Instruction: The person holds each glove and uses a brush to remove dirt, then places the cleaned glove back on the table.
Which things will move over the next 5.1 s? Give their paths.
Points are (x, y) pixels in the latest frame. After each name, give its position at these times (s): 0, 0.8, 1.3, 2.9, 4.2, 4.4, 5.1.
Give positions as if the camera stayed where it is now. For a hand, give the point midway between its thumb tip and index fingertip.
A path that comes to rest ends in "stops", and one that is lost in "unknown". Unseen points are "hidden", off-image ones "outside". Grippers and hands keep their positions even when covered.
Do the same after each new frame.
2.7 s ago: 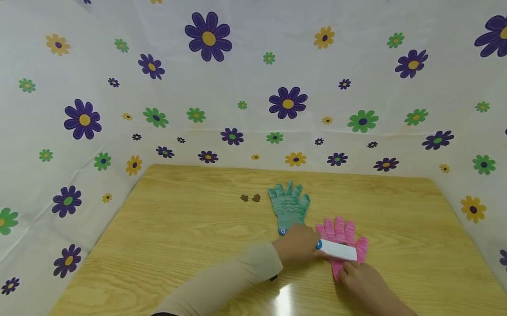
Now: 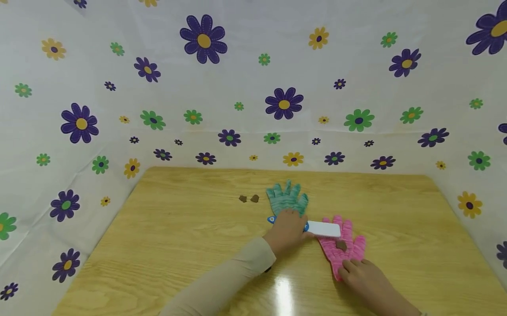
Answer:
white and blue scrub brush: (306, 226) (322, 239) (311, 214) (315, 219) (316, 227) (321, 233) (322, 237)
pink knit glove: (342, 248) (341, 249) (342, 255) (342, 260) (345, 253) stops
left hand: (297, 226) (312, 233) (305, 213) (311, 218) (308, 224) (311, 228) (313, 231)
right hand: (331, 268) (330, 268) (331, 276) (331, 280) (331, 277) stops

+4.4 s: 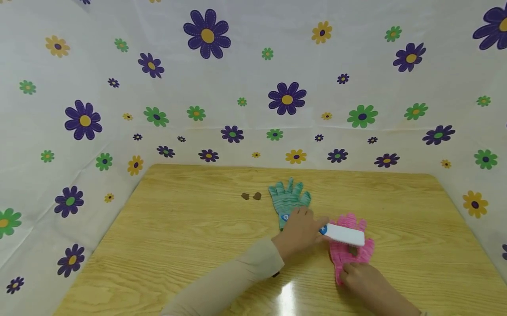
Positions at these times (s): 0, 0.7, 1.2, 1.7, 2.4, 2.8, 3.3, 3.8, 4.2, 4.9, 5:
white and blue scrub brush: (324, 230) (325, 234) (316, 218) (320, 228) (319, 222) (328, 241) (330, 233) (323, 220) (324, 242) (323, 230) (323, 234)
left hand: (314, 225) (315, 228) (308, 217) (311, 223) (310, 221) (319, 238) (321, 229) (314, 218) (315, 239) (313, 226) (315, 230)

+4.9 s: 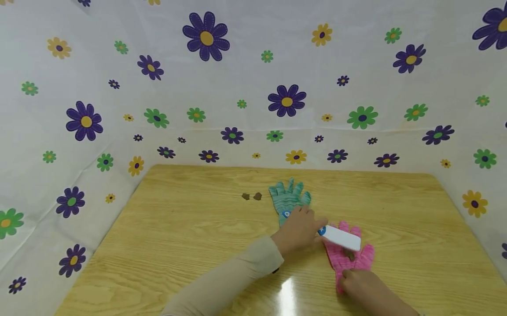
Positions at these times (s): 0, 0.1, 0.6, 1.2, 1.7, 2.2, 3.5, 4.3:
white and blue scrub brush: (322, 231) (323, 235) (323, 235) (322, 226) (329, 233) (323, 220) (322, 242) (320, 228)

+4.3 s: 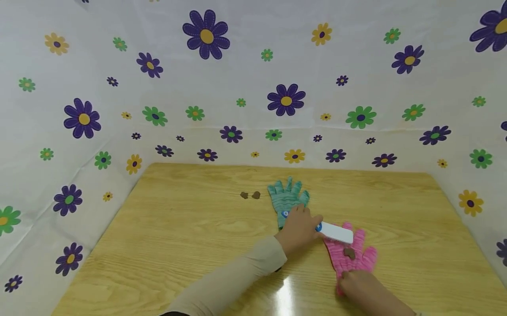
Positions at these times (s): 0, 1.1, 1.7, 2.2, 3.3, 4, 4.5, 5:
white and blue scrub brush: (318, 226) (331, 241) (311, 216) (322, 242) (319, 238) (311, 222) (324, 239) (312, 227)
left hand: (309, 225) (320, 235) (304, 216) (313, 238) (311, 232) (304, 221) (313, 236) (302, 227)

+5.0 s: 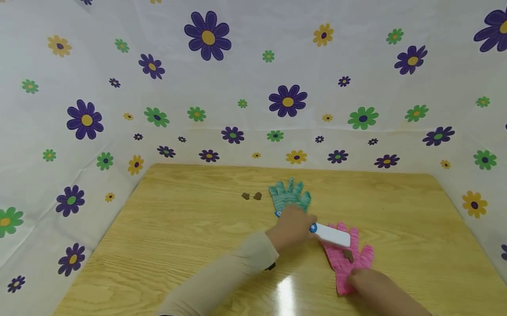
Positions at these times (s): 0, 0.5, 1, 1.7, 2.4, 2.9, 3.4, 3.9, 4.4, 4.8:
white and blue scrub brush: (314, 228) (320, 233) (316, 230) (319, 230) (320, 217) (324, 241) (333, 239) (320, 221) (306, 225) (325, 230)
left hand: (304, 228) (314, 231) (309, 230) (311, 229) (307, 213) (315, 238) (323, 238) (310, 223) (298, 223) (312, 229)

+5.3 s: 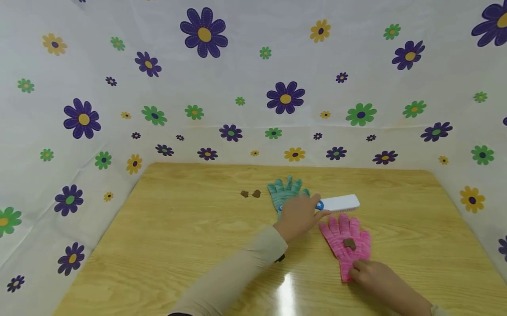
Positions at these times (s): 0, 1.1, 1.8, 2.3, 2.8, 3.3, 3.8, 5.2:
white and blue scrub brush: (319, 205) hidden (321, 209) (320, 213) (319, 216) (331, 235) (323, 219) (327, 222)

